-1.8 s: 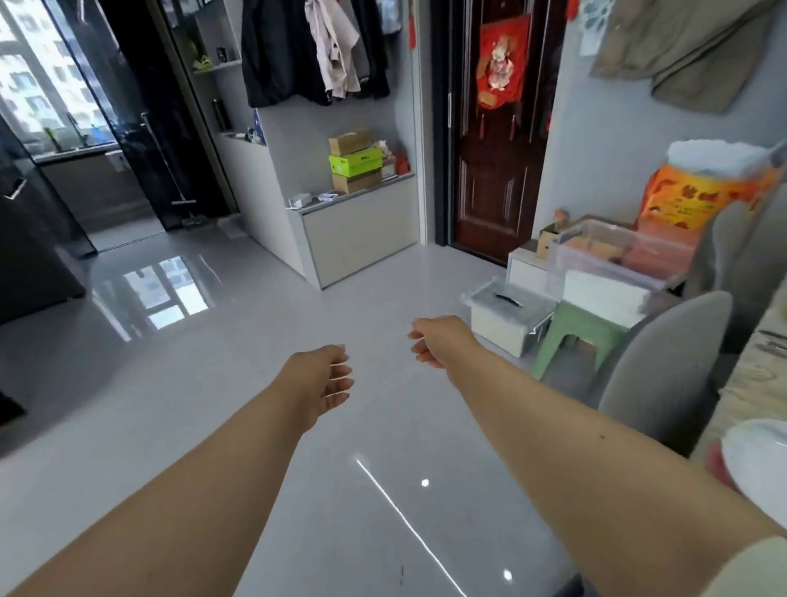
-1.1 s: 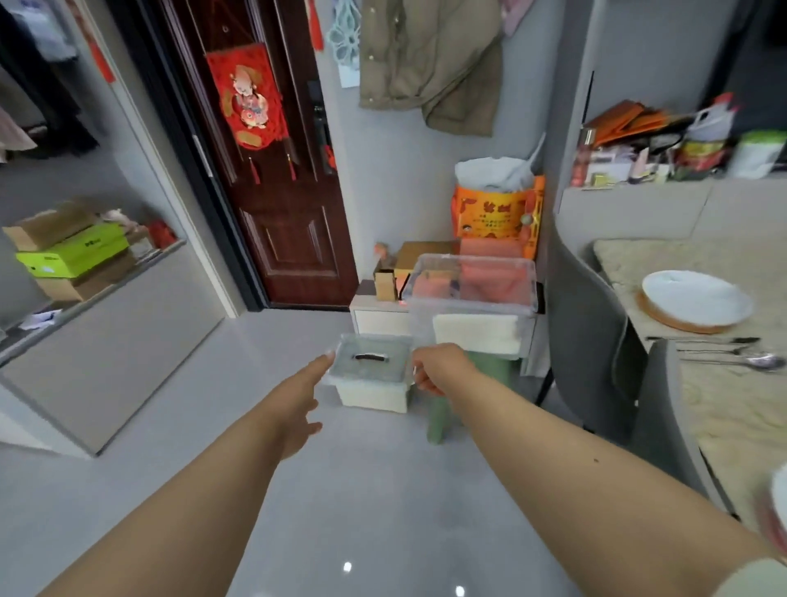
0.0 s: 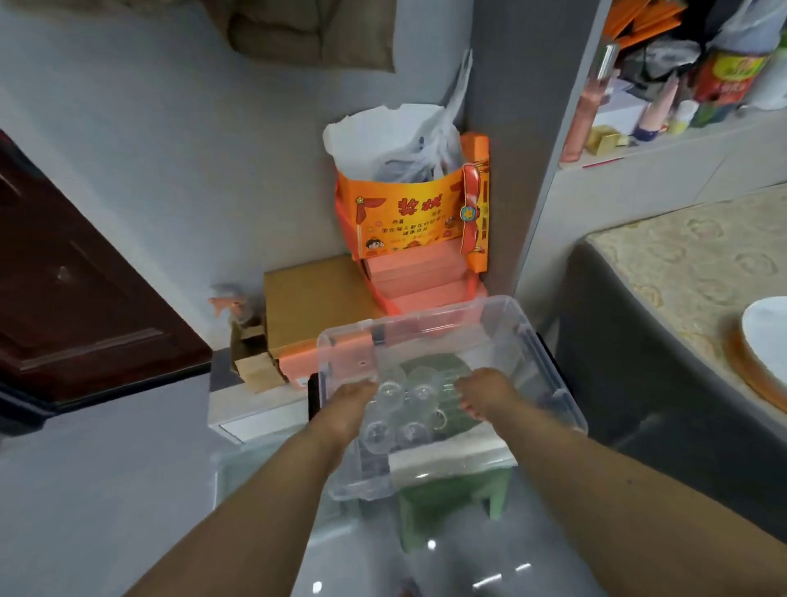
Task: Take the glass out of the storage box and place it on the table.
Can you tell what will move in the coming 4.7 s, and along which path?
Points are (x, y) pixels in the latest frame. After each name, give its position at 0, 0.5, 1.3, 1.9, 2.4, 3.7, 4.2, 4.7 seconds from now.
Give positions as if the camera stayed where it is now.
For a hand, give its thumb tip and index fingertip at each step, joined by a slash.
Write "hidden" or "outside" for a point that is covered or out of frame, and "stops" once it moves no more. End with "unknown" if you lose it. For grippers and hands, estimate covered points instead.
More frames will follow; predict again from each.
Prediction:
clear ribbed drinking glass: (389, 396) (389, 396) (389, 389) (399, 389) (427, 324) outside outside outside
clear ribbed drinking glass: (424, 390) (424, 390) (421, 385) (431, 383) (470, 313) outside outside outside
clear ribbed drinking glass: (378, 434) (378, 434) (387, 431) (396, 428) (419, 374) outside outside outside
clear ribbed drinking glass: (414, 434) (414, 434) (414, 432) (433, 422) (470, 371) outside outside outside
left hand: (374, 378)/(373, 384) (377, 415)/(376, 382) (377, 401)/(387, 396) (393, 396)/(396, 392) (427, 336)/(420, 332) outside outside outside
right hand: (457, 384)/(458, 392) (428, 408)/(440, 385) (419, 401)/(420, 398) (439, 392)/(436, 397) (478, 332)/(474, 337) outside outside outside

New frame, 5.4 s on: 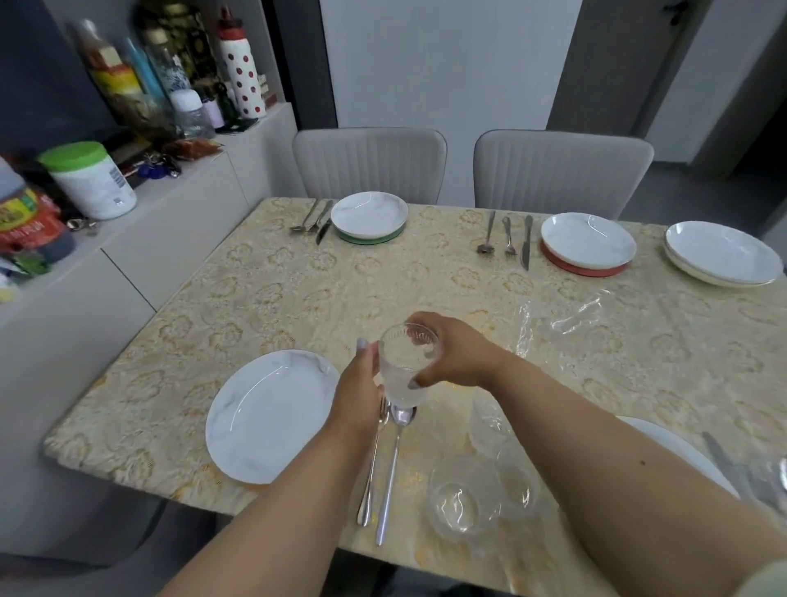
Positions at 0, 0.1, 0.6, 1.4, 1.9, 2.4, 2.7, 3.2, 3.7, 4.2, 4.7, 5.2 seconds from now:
clear ribbed drinking glass: (408, 361) (389, 343) (353, 332) (353, 335) stops
clear ribbed drinking glass: (494, 422) (494, 422) (494, 422) (494, 422) (494, 422) (494, 422) (490, 398) (640, 346) (751, 381) (718, 398) (713, 404) (709, 405)
left hand: (363, 341)/(402, 344) (337, 323)/(377, 324) (292, 310)/(332, 322) (295, 307)/(341, 320) (293, 301)/(311, 302) (440, 352)/(454, 392) (455, 342)/(471, 386) (577, 285)/(595, 334) (702, 320)/(706, 371) (673, 338)/(683, 387) (669, 347)/(682, 394) (674, 350)/(685, 396)
right hand: (409, 387)/(405, 330) (386, 367)/(391, 306) (343, 352)/(362, 299) (337, 350)/(364, 302) (343, 331)/(385, 283) (477, 384)/(513, 359) (467, 409)/(504, 361) (602, 374)/(664, 307) (716, 392)/(753, 346) (694, 402)/(729, 362) (692, 411)/(735, 376) (690, 408)/(740, 375)

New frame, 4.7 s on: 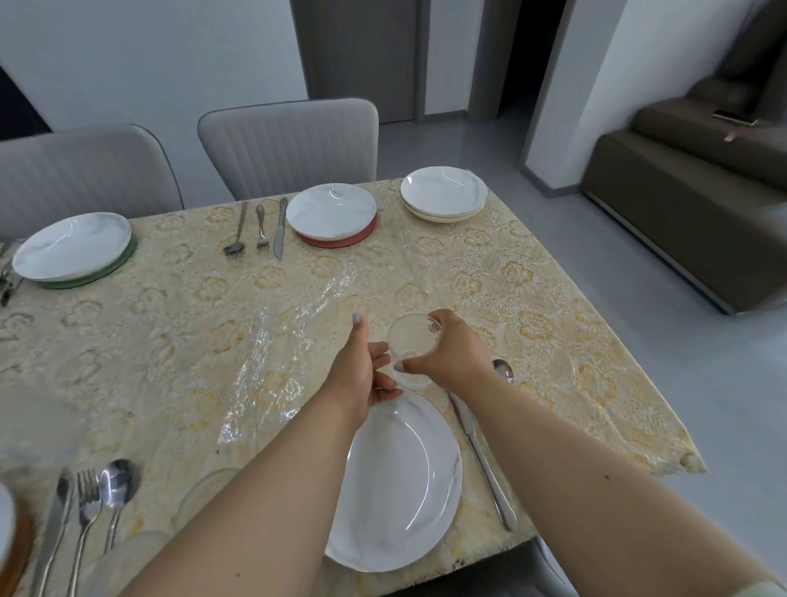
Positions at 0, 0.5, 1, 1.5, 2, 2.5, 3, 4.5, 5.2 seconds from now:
clear ribbed drinking glass: (127, 563) (127, 563) (127, 563) (149, 582) (111, 519) (369, 357) outside (557, 44) (413, 10)
clear ribbed drinking glass: (207, 496) (207, 496) (207, 496) (236, 512) (227, 453) (486, 350) outside (586, 26) outside
left hand: (358, 311)/(397, 346) (361, 313)/(397, 348) (155, 357)/(209, 367) outside/(117, 532) (136, 580)/(113, 475) (401, 431)/(375, 310) outside (585, 47)/(551, 40) (433, 16)/(412, 9)
right hand: (395, 364)/(432, 313) (393, 361)/(437, 310) (236, 389)/(262, 348) (236, 581)/(229, 443) (208, 519)/(220, 413) (462, 410)/(489, 285) outside (600, 25)/(575, 16) outside

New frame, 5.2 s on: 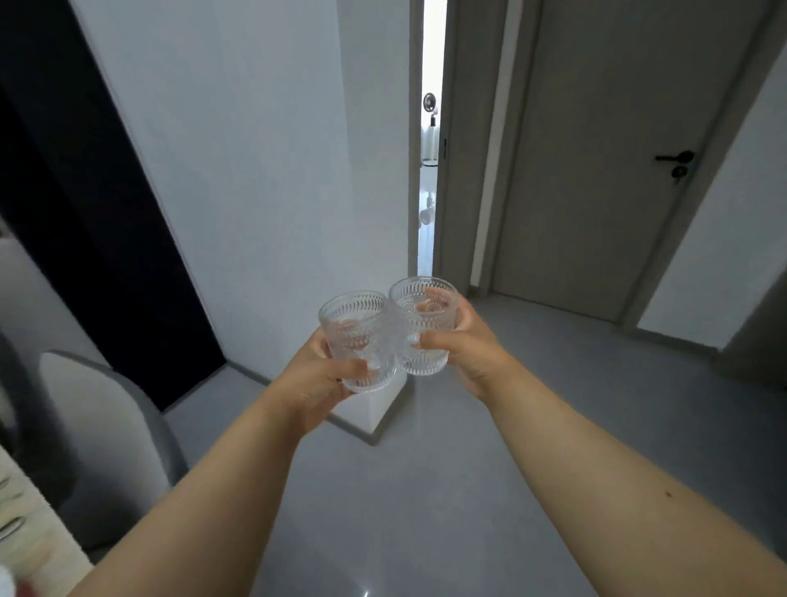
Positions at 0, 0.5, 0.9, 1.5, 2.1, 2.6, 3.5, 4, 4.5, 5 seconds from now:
clear ribbed drinking glass: (359, 340) (262, 264) (135, 251) outside outside outside outside outside outside outside
clear ribbed drinking glass: (423, 325) (301, 249) (174, 242) outside outside outside outside outside outside outside
left hand: (381, 377)/(377, 328) (286, 286)/(259, 266) (164, 273)/(124, 261) (8, 306)/outside outside outside outside outside outside outside
right hand: (410, 346)/(417, 295) (298, 256)/(288, 229) (174, 247)/(157, 225) outside outside outside outside outside outside outside

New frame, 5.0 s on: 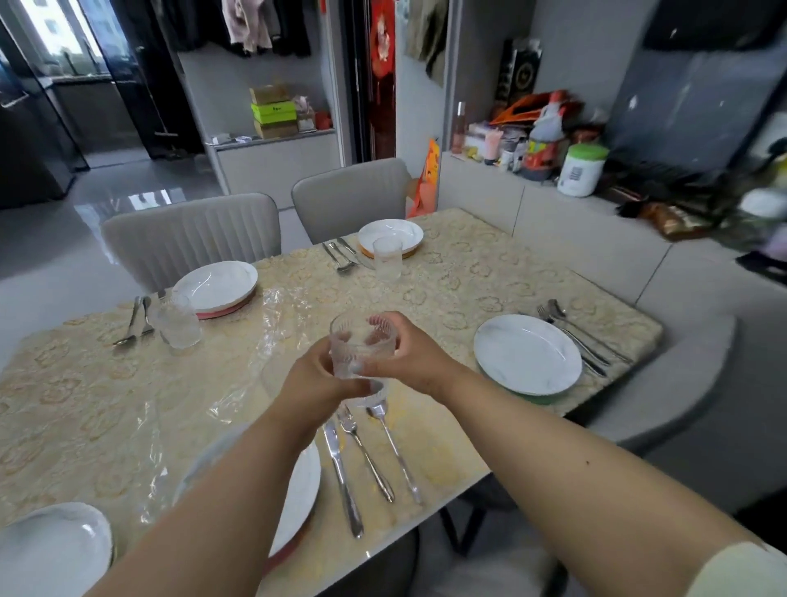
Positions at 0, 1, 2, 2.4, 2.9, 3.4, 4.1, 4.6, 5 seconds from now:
clear ribbed drinking glass: (363, 354) (540, 256) (517, 285) stops
left hand: (381, 393)/(358, 337) (512, 264)/(508, 266) (490, 272)/(495, 281) (491, 273)/(494, 278) (498, 271)/(507, 276) (501, 276)/(497, 276) (472, 282)/(470, 294) (443, 310)/(446, 316) (404, 361)/(410, 370)
right hand: (346, 365)/(364, 320) (523, 268)/(526, 246) (524, 299)/(509, 280) (542, 315)/(523, 319) (545, 322)/(530, 299) (532, 301)/(527, 274) (534, 281)/(534, 266) (489, 272)/(489, 259) (416, 305)/(418, 299)

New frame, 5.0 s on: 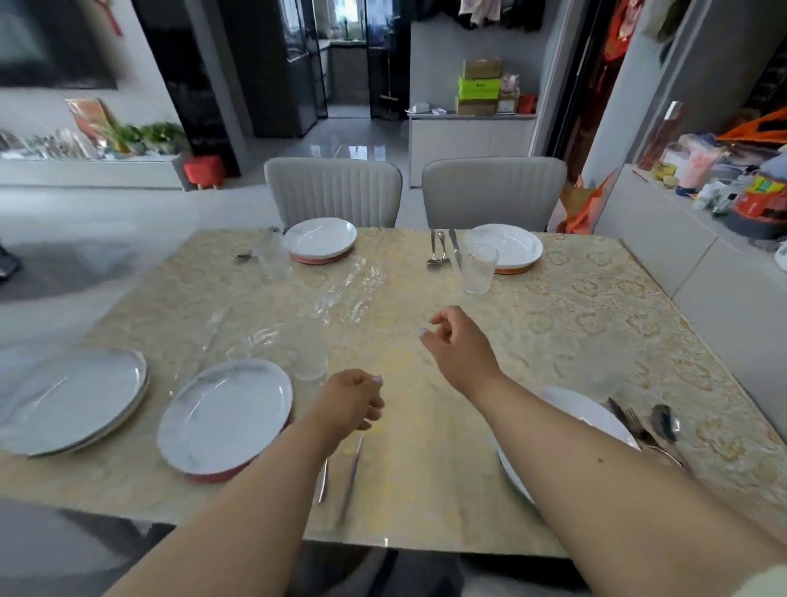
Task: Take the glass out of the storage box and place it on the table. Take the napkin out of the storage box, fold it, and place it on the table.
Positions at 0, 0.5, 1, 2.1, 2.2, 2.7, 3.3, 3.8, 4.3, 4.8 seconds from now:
left hand: (379, 380)/(381, 393) (118, 418)/(132, 427) outside outside outside (82, 133)/(87, 137) (216, 102)/(218, 106) (312, 102)/(313, 104) (394, 104)/(394, 106) (462, 118)/(461, 121)
right hand: (420, 328)/(430, 323) (155, 347)/(172, 346) outside outside outside (115, 125)/(109, 133) (234, 100)/(228, 105) (324, 106)/(318, 106) (407, 110)/(399, 110) (469, 133)/(461, 132)

